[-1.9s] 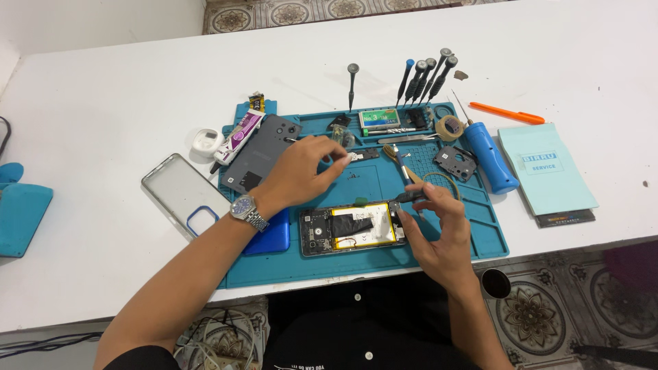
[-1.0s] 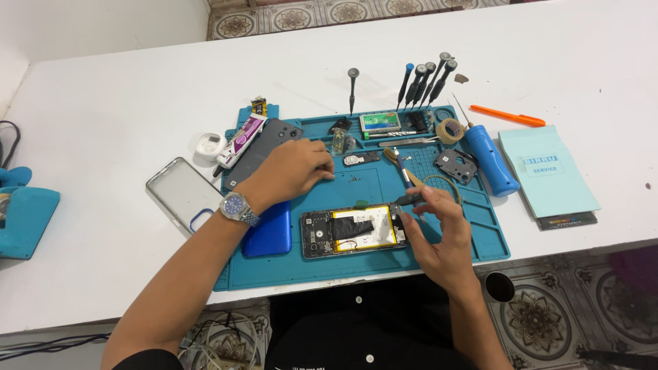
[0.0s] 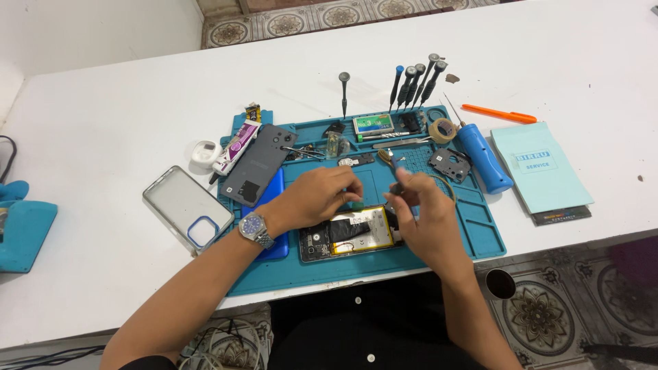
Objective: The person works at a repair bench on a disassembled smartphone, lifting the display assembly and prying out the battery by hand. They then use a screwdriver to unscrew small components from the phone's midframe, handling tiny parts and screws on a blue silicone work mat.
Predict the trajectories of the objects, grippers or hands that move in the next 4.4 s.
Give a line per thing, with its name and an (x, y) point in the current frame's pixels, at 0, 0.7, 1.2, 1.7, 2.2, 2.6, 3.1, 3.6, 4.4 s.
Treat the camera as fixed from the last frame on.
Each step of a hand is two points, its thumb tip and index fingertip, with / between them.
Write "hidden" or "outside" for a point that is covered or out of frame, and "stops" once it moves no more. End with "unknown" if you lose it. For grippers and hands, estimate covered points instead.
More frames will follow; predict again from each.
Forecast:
dark gray precision screwdriver: (398, 189) (408, 191) (404, 201) (402, 201) (402, 199) (401, 200) (402, 200) (401, 201) (428, 220)
left hand: (358, 202)/(354, 195) (364, 195)/(358, 197) (363, 192)/(356, 204) (363, 192)/(356, 205) (362, 191)/(357, 206) (362, 192)/(355, 207) (362, 193)/(355, 208) (365, 198)/(361, 208) (364, 207)/(362, 204)
right hand: (392, 197)/(400, 174) (399, 198)/(426, 181) (397, 207)/(428, 192) (395, 207)/(425, 190) (396, 204)/(425, 188) (395, 206)/(423, 189) (395, 206)/(423, 188) (394, 209)/(420, 190) (425, 221)/(453, 207)

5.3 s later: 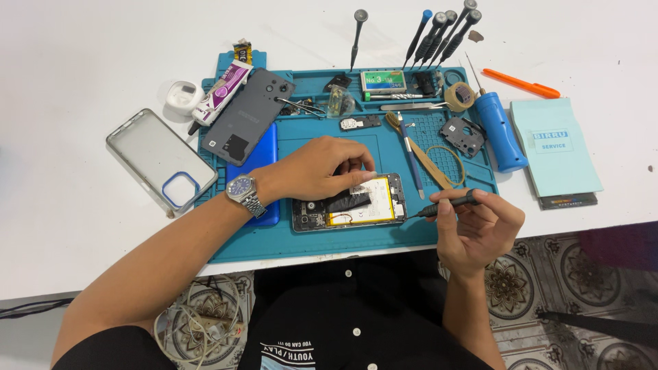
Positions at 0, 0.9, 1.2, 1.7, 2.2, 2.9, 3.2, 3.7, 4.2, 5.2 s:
left hand: (369, 179)/(366, 174) (368, 180)/(366, 176) (373, 209)/(375, 187) (388, 220)/(381, 209) (387, 220)/(385, 212) (383, 217)/(391, 211) (382, 216)/(390, 210) stops
right hand: (447, 199)/(481, 190) (447, 196)/(479, 187) (441, 201)/(475, 190) (451, 208)/(483, 194) (448, 208)/(481, 196) (446, 208)/(477, 196) (446, 208)/(476, 195) (444, 209)/(473, 196) (443, 208)/(473, 198) (457, 213)/(477, 201)

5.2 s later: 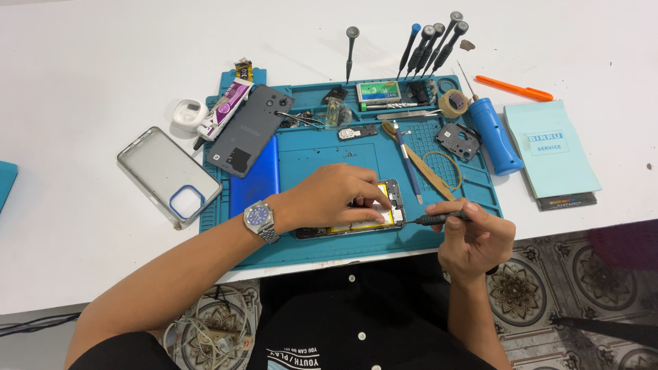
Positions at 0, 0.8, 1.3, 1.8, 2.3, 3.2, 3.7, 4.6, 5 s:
dark gray precision screwdriver: (438, 218) (434, 217) (427, 215) (425, 216) (426, 214) (428, 214) (426, 215) (430, 211) (430, 208)
left hand: (381, 225)/(384, 213) (381, 224)/(381, 212) (382, 224)/(382, 211) (381, 225)/(383, 213) (381, 225)/(383, 211) (316, 134)/(306, 132) (321, 147)/(310, 146) (317, 153)/(309, 146) (316, 147)/(308, 146)
right hand: (453, 216)/(470, 203) (449, 218)/(464, 201) (421, 217)/(444, 197) (417, 220)/(437, 196) (416, 222)/(439, 196) (419, 216)/(442, 192) (421, 223)/(440, 197) (419, 217)/(446, 189) (418, 215)/(445, 188)

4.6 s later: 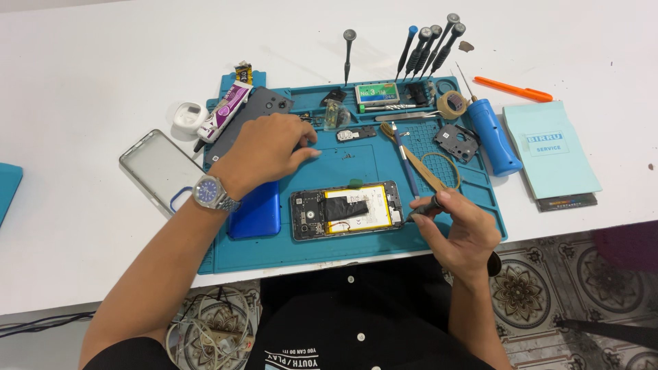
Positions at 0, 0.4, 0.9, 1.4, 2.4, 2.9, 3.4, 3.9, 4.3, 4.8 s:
left hand: (314, 153)/(307, 147) (313, 148)/(306, 147) (297, 159)/(297, 147) (315, 149)/(302, 148) (316, 153)/(306, 152) (322, 152)/(312, 152) (328, 154)/(324, 152) (338, 154)/(331, 152) (337, 150)/(329, 144) (342, 172)/(335, 167)

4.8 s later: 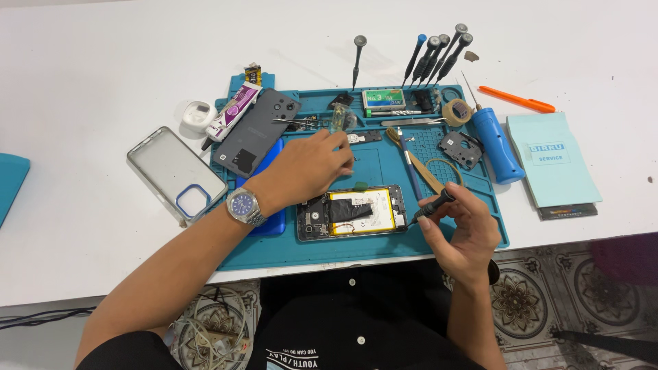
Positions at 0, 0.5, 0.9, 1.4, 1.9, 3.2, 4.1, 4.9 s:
left hand: (348, 175)/(342, 170) (351, 179)/(350, 172) (356, 160)/(344, 157) (381, 192)/(377, 192) (385, 194)/(378, 200) (383, 198)/(377, 204) (383, 204)/(379, 205) (384, 203)/(381, 202)
right hand: (421, 217)/(448, 183) (422, 217)/(449, 184) (424, 212)/(450, 183) (437, 213)/(477, 198) (440, 213)/(479, 208) (433, 213)/(472, 213) (429, 213)/(466, 209) (426, 213)/(462, 208)

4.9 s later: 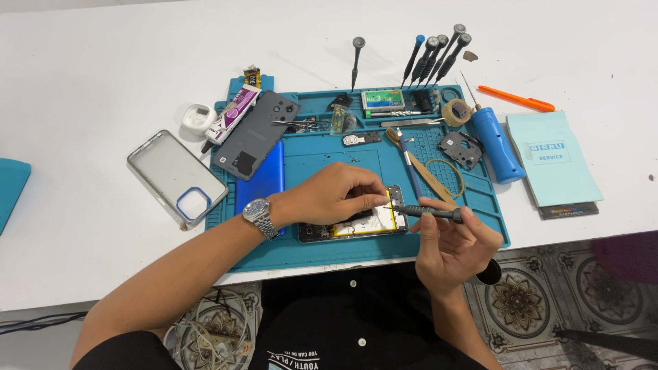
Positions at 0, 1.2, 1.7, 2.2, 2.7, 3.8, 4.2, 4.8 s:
dark gray precision screwdriver: (426, 212) (424, 209) (421, 208) (413, 202) (414, 200) (407, 198) (409, 196) (411, 192)
left hand: (384, 204)/(381, 203) (384, 204)/(382, 202) (384, 205)/(382, 202) (385, 206)/(383, 204) (384, 205)/(382, 202) (376, 213)/(386, 207) (377, 214)/(387, 207) (341, 145)/(339, 141)
right hand: (427, 214)/(463, 209) (426, 216)/(451, 202) (423, 216)/(443, 199) (411, 214)/(429, 189) (411, 208)/(427, 183) (406, 192)/(423, 178) (417, 190)/(428, 177) (394, 195)/(418, 172)

